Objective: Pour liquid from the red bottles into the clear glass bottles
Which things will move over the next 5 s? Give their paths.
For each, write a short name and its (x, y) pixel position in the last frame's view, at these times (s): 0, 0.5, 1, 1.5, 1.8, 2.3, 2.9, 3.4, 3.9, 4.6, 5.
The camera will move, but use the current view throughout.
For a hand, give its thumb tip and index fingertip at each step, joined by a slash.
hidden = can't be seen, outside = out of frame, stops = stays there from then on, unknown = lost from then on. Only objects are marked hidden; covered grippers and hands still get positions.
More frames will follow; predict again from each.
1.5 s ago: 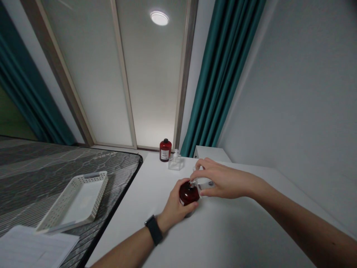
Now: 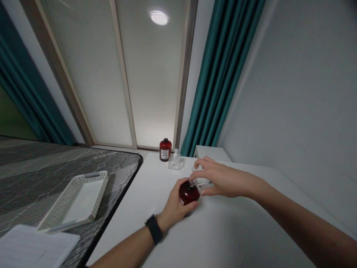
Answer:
right hand: (201, 195)/(188, 184) (202, 195)/(188, 184) (202, 195)/(188, 184) (202, 195)/(189, 185) (202, 195)/(189, 186) (201, 195)/(189, 186) (201, 195)/(189, 186) (203, 196)/(190, 185) (204, 191)/(194, 177) (210, 182)/(209, 173) (212, 183)/(214, 176)

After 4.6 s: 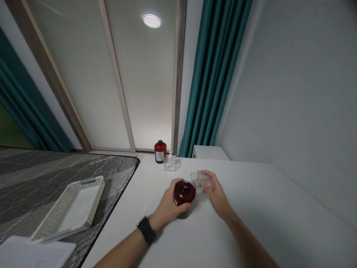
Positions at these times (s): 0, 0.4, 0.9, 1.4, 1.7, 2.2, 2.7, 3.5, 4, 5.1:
dark red bottle: (184, 196) (186, 196) (191, 198) stops
clear square glass bottle: (201, 182) (204, 183) (208, 182) (209, 179) (208, 180) (208, 180) (208, 180) (209, 181) (206, 179) (192, 172)
left hand: (191, 204)/(184, 181) (191, 201)/(186, 181) (188, 189)/(189, 177) (194, 201)/(190, 179) (191, 201)/(191, 180) (194, 205)/(191, 183) (197, 206)/(192, 182) (188, 194)/(192, 180) (188, 193)/(190, 182) (186, 170)/(189, 166)
right hand: (203, 183)/(202, 174) (205, 184)/(207, 177) (209, 181)/(212, 176) (208, 181)/(213, 176) (208, 182)/(212, 176) (207, 182)/(212, 176) (207, 182)/(212, 176) (208, 183)/(214, 176) (204, 182)/(210, 175) (195, 175)/(195, 165)

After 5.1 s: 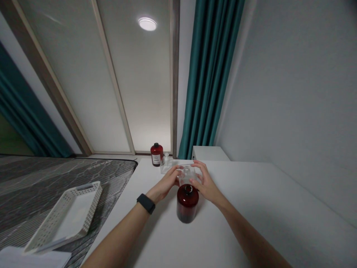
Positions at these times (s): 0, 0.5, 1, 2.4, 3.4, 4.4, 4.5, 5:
clear square glass bottle: (187, 175) (182, 172) (182, 170) (190, 163) stops
left hand: (182, 173)/(185, 169) (177, 169)/(180, 166) (177, 171)/(180, 163) (186, 164)/(188, 156) (185, 169)/(186, 152) stops
right hand: (190, 179)/(191, 168) (189, 208)/(189, 188) (189, 203)/(190, 185) (194, 164)/(192, 156) (195, 168)/(194, 155) (195, 170)/(195, 155) (194, 170)/(195, 156) (195, 170)/(192, 156)

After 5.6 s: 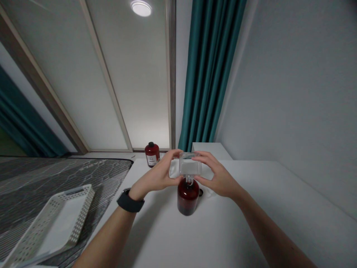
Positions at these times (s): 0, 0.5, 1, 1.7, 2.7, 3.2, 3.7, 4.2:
right hand: (195, 176)/(190, 160) (195, 176)/(190, 160) (195, 175)/(191, 160) (196, 176)/(191, 160) (196, 178)/(193, 153) (196, 175)/(195, 149) stops

